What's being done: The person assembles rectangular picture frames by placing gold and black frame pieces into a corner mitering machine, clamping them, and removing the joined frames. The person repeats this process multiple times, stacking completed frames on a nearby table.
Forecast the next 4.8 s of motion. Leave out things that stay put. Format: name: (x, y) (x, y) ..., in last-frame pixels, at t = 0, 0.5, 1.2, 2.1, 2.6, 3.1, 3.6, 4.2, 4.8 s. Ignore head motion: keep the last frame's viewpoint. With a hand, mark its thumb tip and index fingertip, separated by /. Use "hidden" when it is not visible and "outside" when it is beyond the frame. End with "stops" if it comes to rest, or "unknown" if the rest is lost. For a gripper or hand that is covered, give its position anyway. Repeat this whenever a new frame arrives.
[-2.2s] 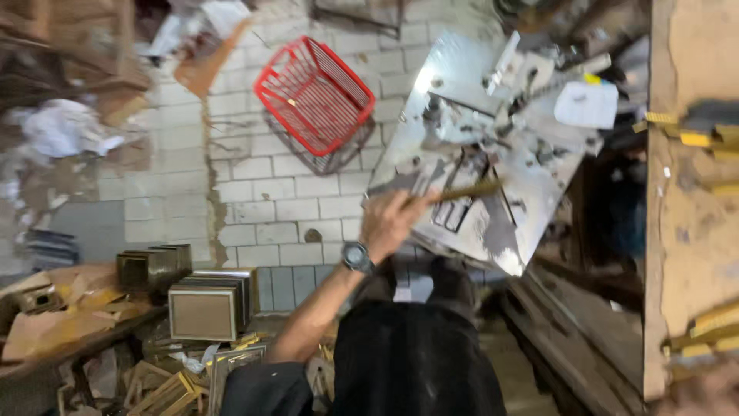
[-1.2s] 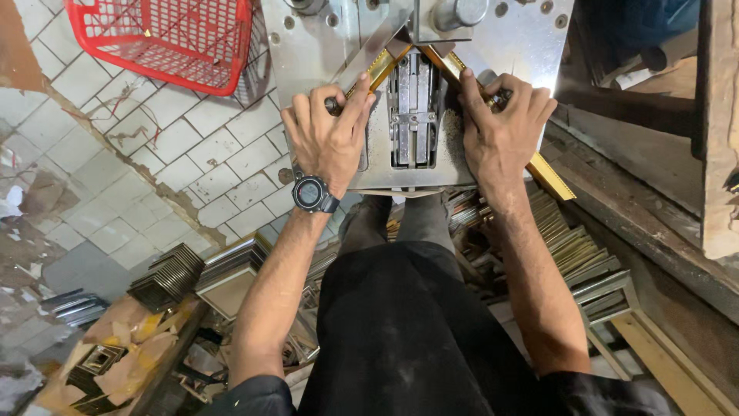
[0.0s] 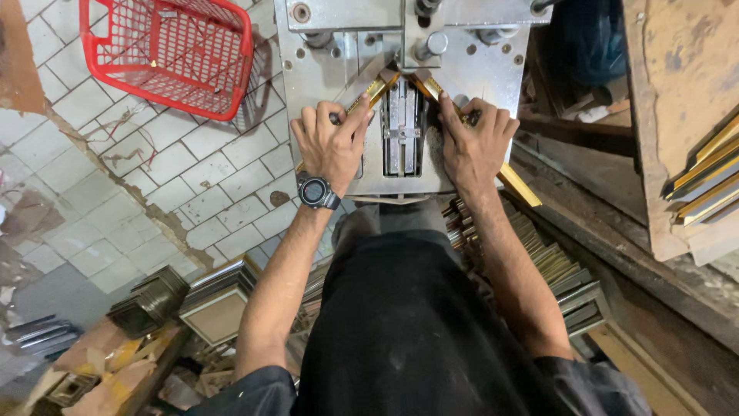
short gold frame strip: (365, 104) (372, 122) hidden hidden hidden hidden hidden hidden hidden
gold picture frame: (473, 136) (452, 139) (395, 219) (397, 308) (319, 184) (377, 176) (377, 171) (376, 184) (374, 179)
L-shaped gold frame half: hidden hidden outside (539, 251) (459, 230) (434, 218) (435, 212) stops
left hand: (366, 120)/(367, 102) (365, 151)/(357, 138) (377, 217)/(373, 209) (403, 290)/(373, 293) (312, 203)/(310, 181) (354, 129)/(358, 104) (367, 108)/(364, 85) (367, 114)/(340, 84) (365, 121)/(337, 93)
right hand: (447, 119)/(445, 97) (470, 170)/(504, 134) outside (550, 238)/(643, 241) (458, 190)/(455, 166) (445, 121)/(444, 99) (458, 118)/(444, 90) (443, 121)/(440, 100) (440, 127)/(438, 106)

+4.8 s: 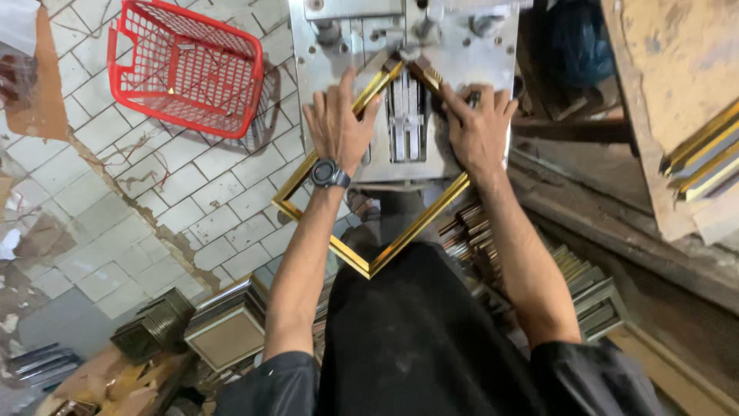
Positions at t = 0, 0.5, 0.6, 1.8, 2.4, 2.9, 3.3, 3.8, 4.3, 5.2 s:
gold picture frame: (383, 169) (368, 175) (343, 194) (390, 172) (384, 165) (386, 166) (388, 165) (386, 169) (378, 215) hidden
left hand: (374, 114)/(349, 85) (326, 271)/(332, 267) (276, 276)/(285, 270) (364, 125)/(361, 110) (376, 99)/(371, 81) (379, 97)/(359, 74) (376, 106)/(371, 93) (381, 101)/(376, 86) (317, 200)/(296, 201) unknown
right hand: (444, 119)/(441, 98) (451, 128)/(459, 88) (451, 128)/(457, 89) (445, 120)/(445, 107) (450, 108)/(447, 89) (448, 107)/(447, 87) (451, 110)/(444, 87) (453, 108)/(445, 82) (424, 232)/(426, 185) unknown

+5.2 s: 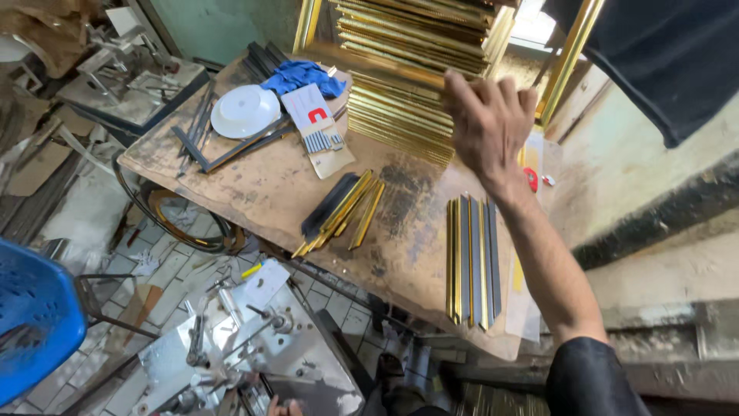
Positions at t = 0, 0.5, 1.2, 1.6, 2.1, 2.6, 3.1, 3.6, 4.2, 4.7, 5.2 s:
long gold frame strip: hidden hidden hidden hidden (491, 248) (485, 260) (422, 243) (394, 218) (345, 397) (346, 390) (335, 374)
short gold frame strip: hidden hidden hidden hidden hidden hidden hidden (387, 220) outside outside outside
pile of short gold and black strips: (341, 211) (341, 211) (338, 220) (363, 229) stops

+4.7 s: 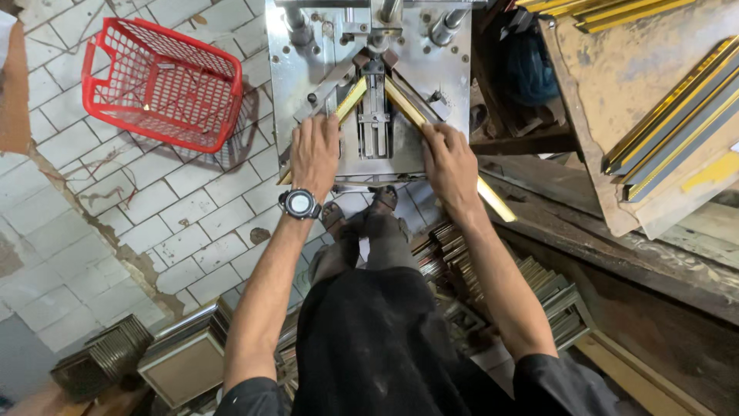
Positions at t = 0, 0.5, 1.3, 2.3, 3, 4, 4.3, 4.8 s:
long gold frame strip: (448, 148) (436, 128) (435, 127) (414, 129) (652, 51) stops
short gold frame strip: (335, 119) (345, 58) (339, 71) (359, 115) hidden hidden hidden hidden
short gold frame strip: hidden hidden hidden hidden outside (348, 116) (340, 77) (341, 73)
gold picture frame: hidden hidden hidden hidden hidden (471, 151) (443, 116) (433, 109)
left hand: (336, 137)/(333, 115) (343, 98)/(341, 77) (342, 98)/(340, 80) (339, 134)/(334, 120) (625, 51)/(638, 25) (340, 134)/(339, 114) (338, 96)/(335, 78) (341, 91)/(338, 72)
right hand: (426, 148)/(426, 126) (418, 101)/(410, 80) (409, 102)/(406, 83) (448, 169)/(450, 133) (718, 114)/(730, 100) (463, 156)/(458, 130) (426, 116)/(419, 93) (415, 96)/(410, 75)

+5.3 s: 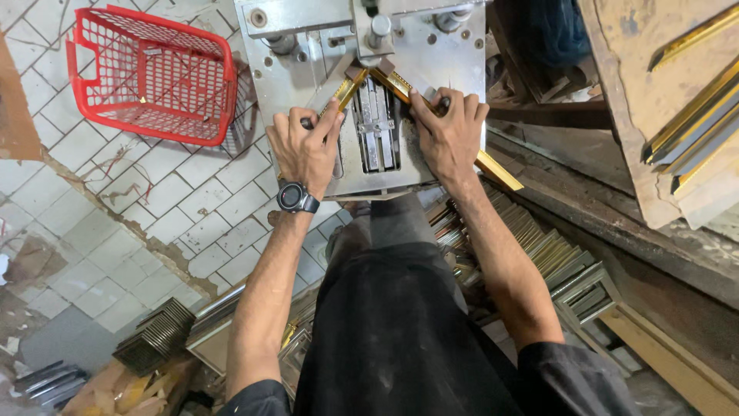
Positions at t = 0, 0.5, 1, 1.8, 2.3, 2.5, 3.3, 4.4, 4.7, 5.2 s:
long gold frame strip: (696, 35) (696, 35) (696, 35) (645, 26) (718, 89) (438, 238) (416, 227) (413, 219) (412, 210) (413, 225)
short gold frame strip: hidden hidden outside outside (621, 34) (491, 120) (412, 85) (411, 97) (415, 105) (410, 103)
short gold frame strip: (337, 102) (339, 96) (339, 180) hidden hidden hidden hidden hidden hidden hidden
gold picture frame: (445, 127) (456, 119) (418, 170) (400, 200) (298, 208) (315, 173) (362, 171) (362, 178) (360, 176) (362, 188)
left hand: (340, 117)/(337, 100) (340, 108)/(335, 89) (355, 200)/(344, 174) (379, 194)/(374, 191) (305, 222)/(277, 198) (316, 183)/(312, 156) (340, 118)/(333, 98) (343, 110)/(340, 95) stops
right hand: (418, 110)/(414, 90) (420, 102)/(413, 77) (458, 197)/(472, 163) outside outside (507, 139)/(517, 115) (447, 116)/(418, 88) (424, 110)/(417, 87) (425, 107)/(420, 84) (429, 115)/(415, 92)

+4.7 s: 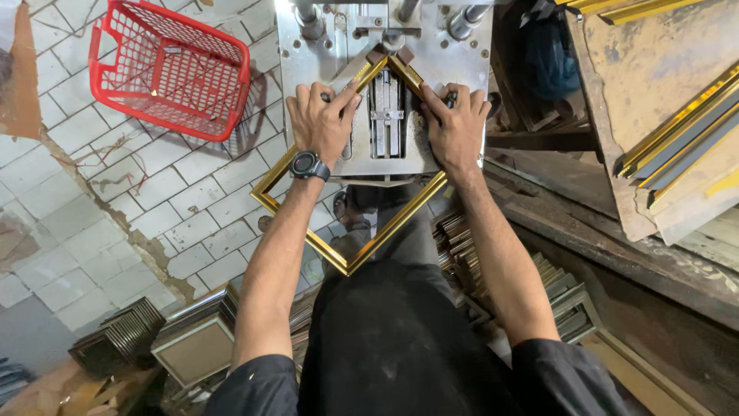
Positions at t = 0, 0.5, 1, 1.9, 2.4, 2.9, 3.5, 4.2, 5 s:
gold picture frame: (364, 165) (364, 175) (363, 168) (254, 251) (371, 185) (365, 163) (367, 165) (363, 173) outside
left hand: (358, 103)/(355, 88) (355, 103)/(353, 88) (349, 119)/(345, 99) (161, 186)/(184, 187) (383, 108)/(375, 86) (356, 104)/(354, 84) (356, 107)/(354, 91) (356, 109)/(339, 72) (394, 117)/(373, 107)
right hand: (428, 109)/(426, 87) (431, 117)/(421, 95) (429, 118)/(424, 97) (427, 132)/(432, 94) (422, 150)/(431, 114) (428, 111)/(427, 92) (425, 112)/(423, 94) (429, 109)/(428, 88) (688, 125)/(735, 95)

